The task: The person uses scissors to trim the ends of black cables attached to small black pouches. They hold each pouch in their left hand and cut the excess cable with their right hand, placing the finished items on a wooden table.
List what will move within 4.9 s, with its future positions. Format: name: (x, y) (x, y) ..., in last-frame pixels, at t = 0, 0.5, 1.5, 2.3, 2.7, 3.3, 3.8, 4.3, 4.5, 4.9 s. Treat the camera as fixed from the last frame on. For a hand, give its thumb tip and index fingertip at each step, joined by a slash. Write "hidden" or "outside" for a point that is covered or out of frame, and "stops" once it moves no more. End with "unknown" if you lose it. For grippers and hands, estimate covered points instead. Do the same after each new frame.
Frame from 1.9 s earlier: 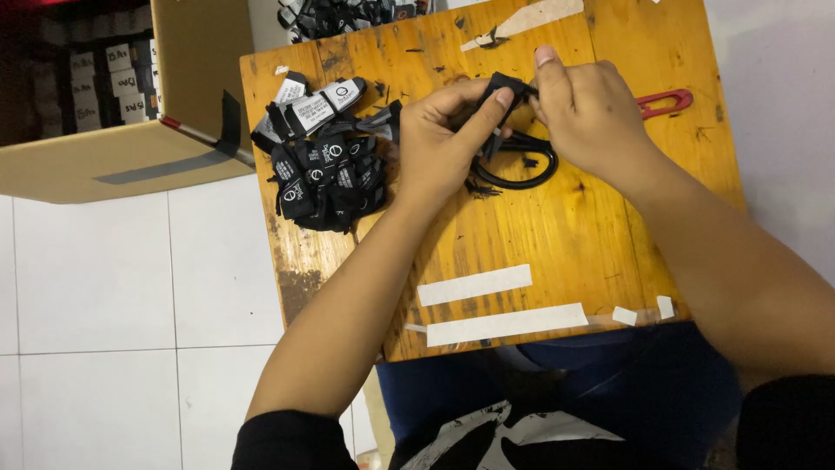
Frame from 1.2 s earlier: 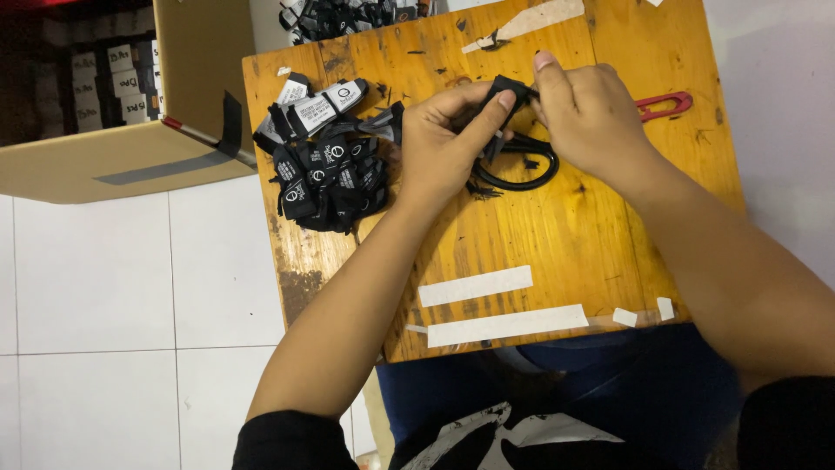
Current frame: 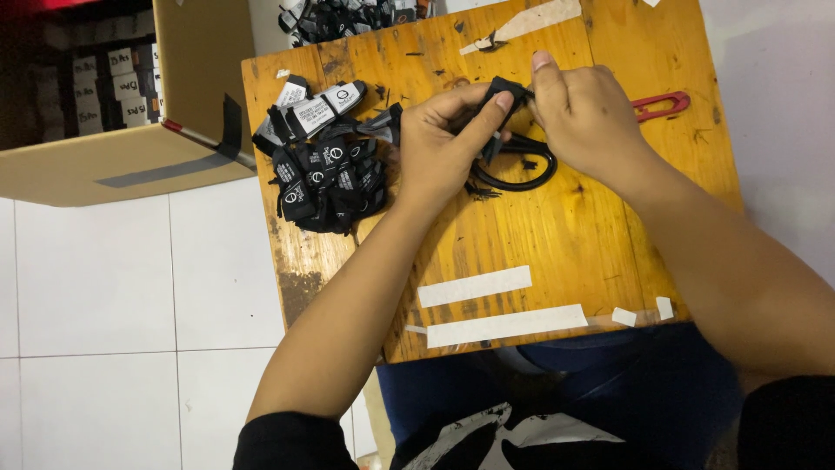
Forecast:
small black thread snips: (531, 95) (533, 95) hidden hidden hidden hidden (546, 77) (574, 64) (610, 35) (602, 54)
left hand: (505, 103)/(509, 91) (508, 104)/(512, 92) (513, 110)/(519, 100) (512, 107)/(518, 97) (512, 106)/(518, 101) (513, 108)/(516, 98) (499, 99)/(503, 89) (502, 100)/(485, 40) (504, 98)/(481, 35) (506, 98)/(488, 41)
right hand: (537, 60)/(560, 135) (536, 61)/(559, 136) (536, 59)/(564, 134) (536, 58)/(563, 136) (535, 61)/(560, 134) (535, 59)/(561, 132) (562, 34)/(544, 118) (517, 75)/(533, 70) (567, 27)/(553, 42) (545, 53)/(549, 56)

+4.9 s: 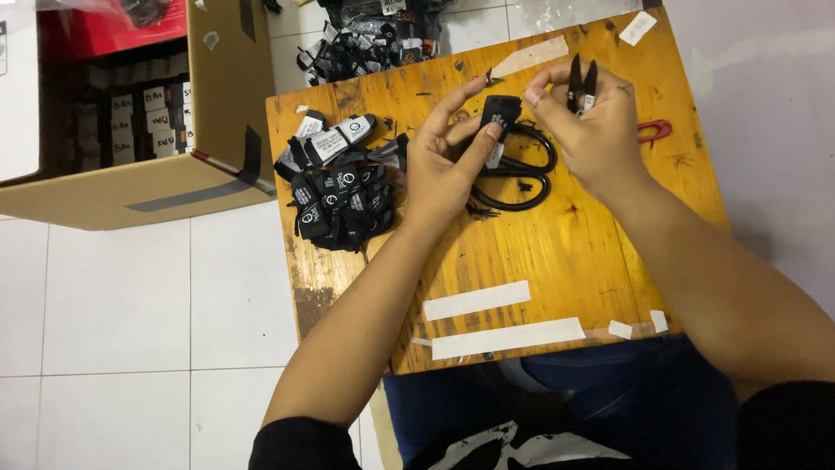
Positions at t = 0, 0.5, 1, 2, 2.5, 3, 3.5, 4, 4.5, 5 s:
small black thread snips: (581, 91) (591, 83) (575, 96) (575, 112) (563, 132) (577, 98) (571, 92) (528, 121) (518, 129) (521, 127)
left hand: (498, 129)/(481, 81) (493, 126)/(480, 84) (497, 127)/(475, 76) (485, 108)/(490, 91) (472, 95)/(488, 96) (511, 128)/(507, 118) (513, 132)/(503, 122) (500, 123)/(493, 116) (500, 129)/(492, 122) (497, 132)/(497, 129)
right hand: (532, 91)/(535, 93) (543, 81)/(540, 74) (518, 112)/(528, 85) (516, 117)/(523, 92) (502, 140)/(505, 124) (511, 115)/(515, 101) (531, 88)/(520, 103) (538, 81)/(536, 155) (530, 95)/(542, 167) (524, 97)/(548, 159)

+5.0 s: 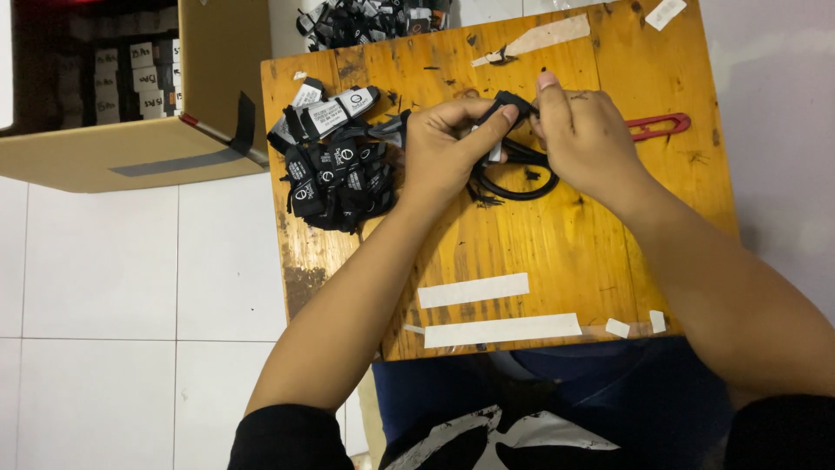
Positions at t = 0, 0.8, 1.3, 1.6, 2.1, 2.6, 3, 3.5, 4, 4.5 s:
black fabric label bundle with white tag: (509, 110) (509, 110) (511, 111) (511, 111) (515, 114) (513, 113) (510, 99) (511, 95) (499, 95) (510, 102)
small black thread snips: (536, 111) (535, 112) hidden hidden hidden hidden (567, 79) (577, 73) (569, 129) (576, 99)
left hand: (512, 115)/(512, 112) (512, 114)/(514, 113) (514, 115)/(515, 116) (514, 114)/(515, 115) (517, 118)/(519, 119) (518, 118)/(520, 120) (510, 112)/(503, 66) (506, 114)/(516, 87) (486, 84)/(499, 71) (526, 113)/(525, 93)
right hand: (542, 78)/(563, 148) (540, 77)/(566, 148) (540, 78)/(566, 145) (542, 77)/(569, 142) (541, 78)/(570, 143) (540, 77)/(570, 145) (586, 44)/(556, 114) (534, 75)/(551, 101) (507, 121)/(506, 113) (533, 99)/(526, 96)

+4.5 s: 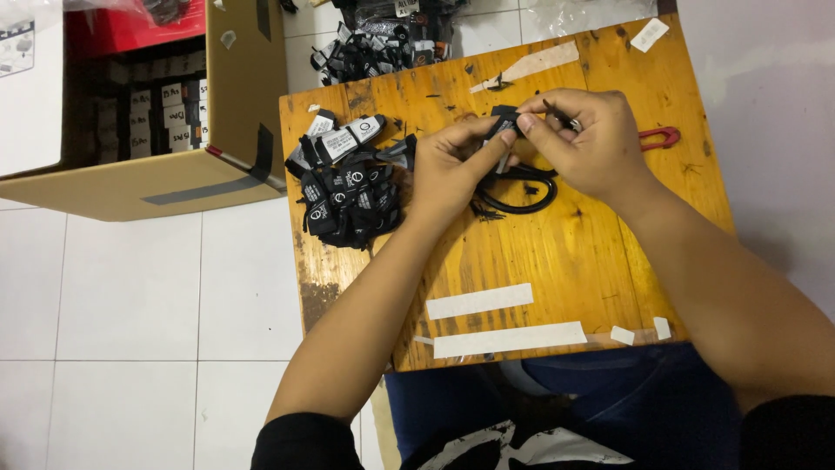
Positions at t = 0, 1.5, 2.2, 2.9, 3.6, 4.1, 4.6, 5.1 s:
small black thread snips: (564, 119) (570, 105) (566, 103) (568, 106) (526, 118) stops
left hand: (518, 133)/(516, 116) (508, 137)/(510, 129) (513, 140)/(518, 134) (507, 134)/(505, 125) (495, 124)/(497, 114) (492, 123)/(496, 113) (495, 124)/(499, 118) (497, 125)/(502, 121)
right hand: (525, 120)/(518, 118) (525, 107)/(523, 113) (524, 111)/(522, 116) (519, 117)/(520, 122) (541, 92)/(544, 155) (536, 94)/(544, 157) (532, 98)/(540, 159) (535, 94)/(551, 158)

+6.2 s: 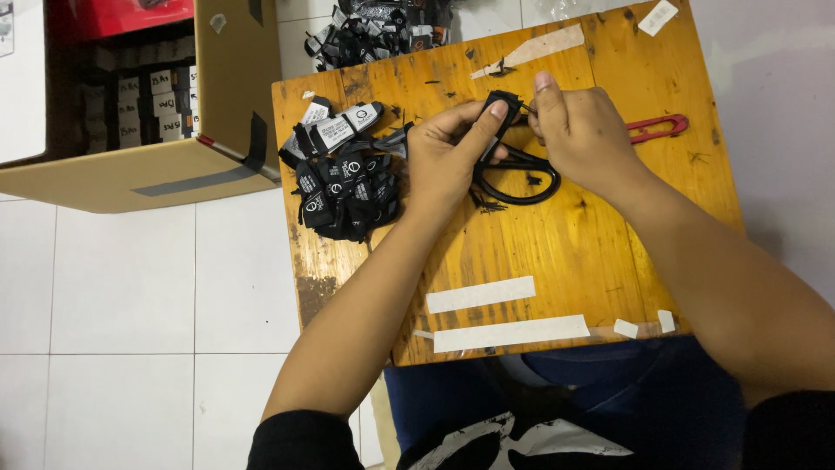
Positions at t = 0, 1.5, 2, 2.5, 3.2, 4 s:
small black thread snips: (531, 110) (560, 108) (571, 102) (573, 93) (549, 104) (539, 112)
left hand: (502, 112)/(504, 108) (483, 116)/(501, 79) (512, 114)/(506, 99) (512, 123)/(514, 96) (515, 114)/(511, 101) (515, 113)/(511, 101)
right hand: (539, 77)/(552, 145) (507, 118)/(507, 105) (511, 123)/(521, 111) (529, 92)/(521, 90) (566, 56)/(537, 137) (547, 73)/(546, 149)

